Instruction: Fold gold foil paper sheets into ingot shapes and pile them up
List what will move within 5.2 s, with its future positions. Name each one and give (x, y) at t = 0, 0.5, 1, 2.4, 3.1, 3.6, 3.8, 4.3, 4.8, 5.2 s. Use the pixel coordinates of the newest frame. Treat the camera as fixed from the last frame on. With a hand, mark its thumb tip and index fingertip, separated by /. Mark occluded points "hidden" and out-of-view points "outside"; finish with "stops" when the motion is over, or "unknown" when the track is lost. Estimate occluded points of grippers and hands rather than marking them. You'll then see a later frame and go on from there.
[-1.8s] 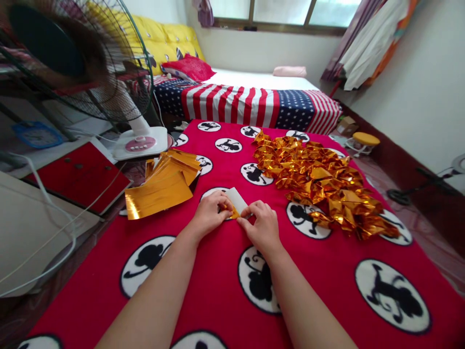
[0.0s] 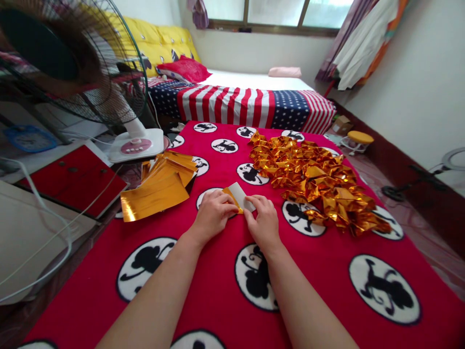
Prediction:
right hand: (248, 209)/(245, 199) (255, 211)/(243, 208) (246, 213)/(241, 214) (243, 211)/(244, 216) (245, 210)/(244, 213) (250, 212)/(244, 210) (243, 208)/(244, 209) (239, 208)/(244, 208) (238, 208)/(244, 208) (244, 208)/(245, 204)

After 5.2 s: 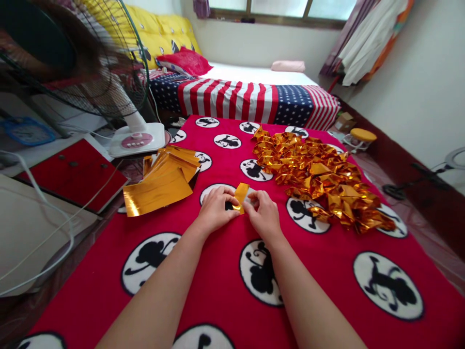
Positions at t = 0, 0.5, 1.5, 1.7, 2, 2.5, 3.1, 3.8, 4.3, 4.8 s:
small folded gold foil paper: (244, 196) (246, 198) (244, 201) (244, 201) (244, 201) (244, 200) (232, 203) (244, 194) (244, 195) (239, 199)
left hand: (239, 211)/(238, 206) (236, 212)/(238, 205) (228, 201)/(233, 201) (228, 200)/(232, 194) (231, 201)/(233, 191) (230, 198)/(232, 191) (225, 191)/(225, 186) (238, 197)/(241, 196) (230, 203)/(242, 203) (226, 201)/(236, 202)
right hand: (248, 204)/(249, 200) (259, 199)/(258, 189) (257, 209)/(251, 205) (256, 209)/(250, 207) (256, 207)/(251, 202) (258, 197)/(259, 189) (241, 212)/(241, 208) (245, 205)/(245, 203) (256, 204)/(249, 195) (248, 206)/(242, 206)

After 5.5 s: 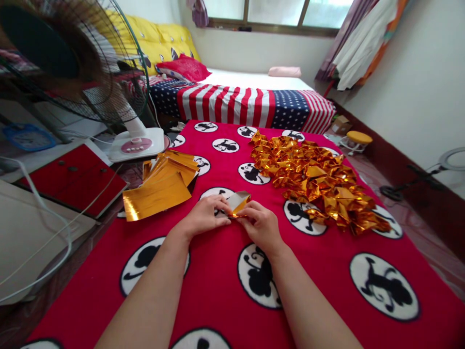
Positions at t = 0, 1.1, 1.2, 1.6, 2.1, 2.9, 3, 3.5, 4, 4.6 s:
left hand: (230, 221)/(235, 217) (230, 211)/(229, 216) (230, 211)/(229, 216) (230, 211)/(228, 216) (231, 212)/(233, 211) (230, 213)/(235, 212) (233, 213)/(234, 212) (235, 207)/(228, 211) (229, 204)/(230, 194) (230, 215)/(234, 199)

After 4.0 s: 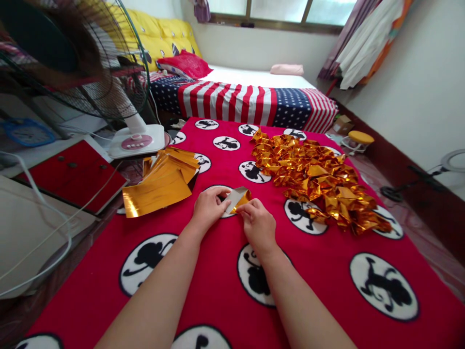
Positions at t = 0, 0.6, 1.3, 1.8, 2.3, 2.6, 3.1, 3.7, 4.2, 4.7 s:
left hand: (229, 202)/(230, 192) (230, 213)/(234, 197) (232, 207)/(241, 207) (240, 211)/(245, 212) (243, 215)/(246, 217) (243, 212)/(244, 215) (241, 210)/(240, 213) (240, 210)/(239, 211) (241, 210)/(244, 210) (237, 209)/(244, 211)
right hand: (244, 213)/(237, 212) (244, 210)/(242, 209) (249, 208)/(244, 209) (249, 208)/(246, 204) (250, 213)/(247, 213) stops

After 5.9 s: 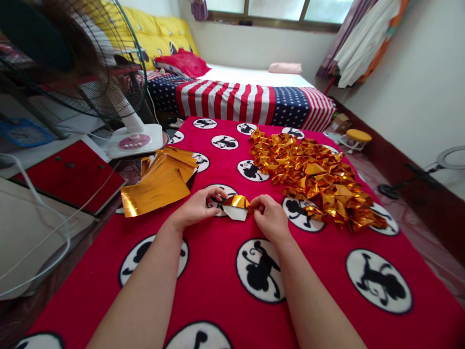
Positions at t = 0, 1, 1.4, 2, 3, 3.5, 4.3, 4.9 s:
left hand: (222, 211)/(228, 198) (231, 209)/(233, 207) (229, 214)/(236, 212) (230, 216)/(235, 212) (223, 212)/(232, 210) (227, 216)/(233, 210) (230, 206)/(238, 200) (230, 203)/(237, 200)
right hand: (260, 211)/(252, 207) (251, 208)/(248, 206) (251, 209)/(245, 210) (252, 211)/(245, 210) (253, 217)/(246, 215) (250, 219)/(246, 215) (249, 212)/(249, 210) (254, 207)/(246, 198)

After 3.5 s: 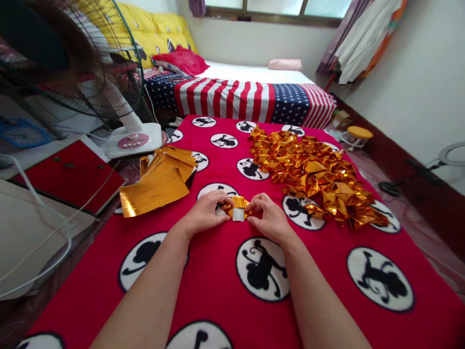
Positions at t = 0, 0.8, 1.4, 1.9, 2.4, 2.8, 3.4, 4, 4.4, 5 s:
left hand: (228, 216)/(233, 209) (230, 205)/(238, 199) (230, 202)/(237, 199) (233, 205)/(238, 204) (232, 205)/(238, 204) (231, 205)/(238, 204) (232, 202)/(229, 205) stops
right hand: (251, 218)/(247, 214) (249, 211)/(249, 209) (254, 206)/(246, 197) (252, 207)/(251, 201) (249, 208)/(247, 209) (249, 208)/(248, 207) stops

